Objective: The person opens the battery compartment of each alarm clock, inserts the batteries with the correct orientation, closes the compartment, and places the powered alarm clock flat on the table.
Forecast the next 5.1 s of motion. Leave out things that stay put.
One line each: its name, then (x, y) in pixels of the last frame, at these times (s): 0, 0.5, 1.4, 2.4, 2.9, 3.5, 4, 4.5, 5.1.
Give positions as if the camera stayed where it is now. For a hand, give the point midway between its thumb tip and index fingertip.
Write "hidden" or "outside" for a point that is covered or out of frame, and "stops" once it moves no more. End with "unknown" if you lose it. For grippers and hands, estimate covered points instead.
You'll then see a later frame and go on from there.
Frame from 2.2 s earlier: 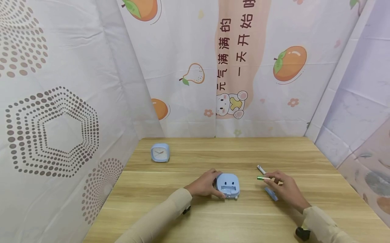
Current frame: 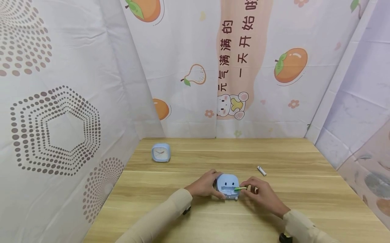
green battery: (241, 188) (238, 189) (231, 189) stops
right hand: (242, 192) (239, 191) (235, 191) (233, 190) (229, 188) (231, 189) (243, 190) (257, 187) (269, 186)

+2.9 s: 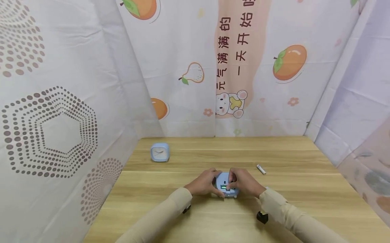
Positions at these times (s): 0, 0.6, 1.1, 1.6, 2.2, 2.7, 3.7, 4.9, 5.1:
light blue battery cover: (271, 193) (271, 193) (271, 193) (271, 193) (271, 193) (271, 194) (267, 190) (261, 185) (261, 185)
right hand: (228, 187) (230, 188) (242, 189) (256, 186) (268, 185) (270, 196) (267, 193) (265, 189) (264, 187)

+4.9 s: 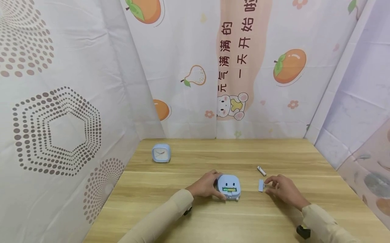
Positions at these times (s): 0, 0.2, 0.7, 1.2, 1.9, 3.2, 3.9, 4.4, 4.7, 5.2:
light blue battery cover: (261, 186) (261, 185) (261, 187) (264, 186) (261, 186) (247, 185) (237, 188) (230, 188) stops
right hand: (266, 190) (264, 188) (263, 190) (266, 189) (264, 187) (248, 189) (239, 190) (233, 193) (230, 193) (228, 194)

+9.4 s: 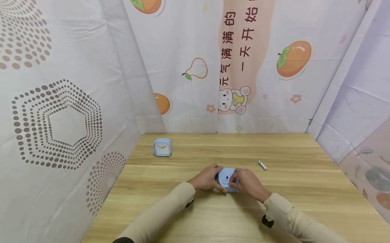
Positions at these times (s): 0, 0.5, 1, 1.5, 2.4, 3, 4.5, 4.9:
right hand: (229, 188) (230, 187) (229, 188) (229, 188) (230, 188) (231, 189) (235, 182) (233, 179)

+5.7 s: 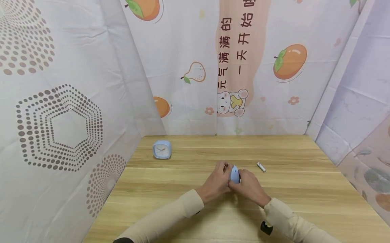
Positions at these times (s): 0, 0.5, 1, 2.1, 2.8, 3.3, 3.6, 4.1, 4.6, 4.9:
light blue alarm clock: (233, 175) (229, 176) (229, 177) (230, 176) (234, 159) (236, 153) (236, 149) (239, 146) stops
left hand: (234, 178) (218, 171) (221, 179) (222, 179) (226, 160) (228, 153) (228, 150) (231, 146) stops
right hand: (232, 183) (236, 181) (236, 180) (237, 180) (241, 162) (243, 154) (244, 150) (245, 146) stops

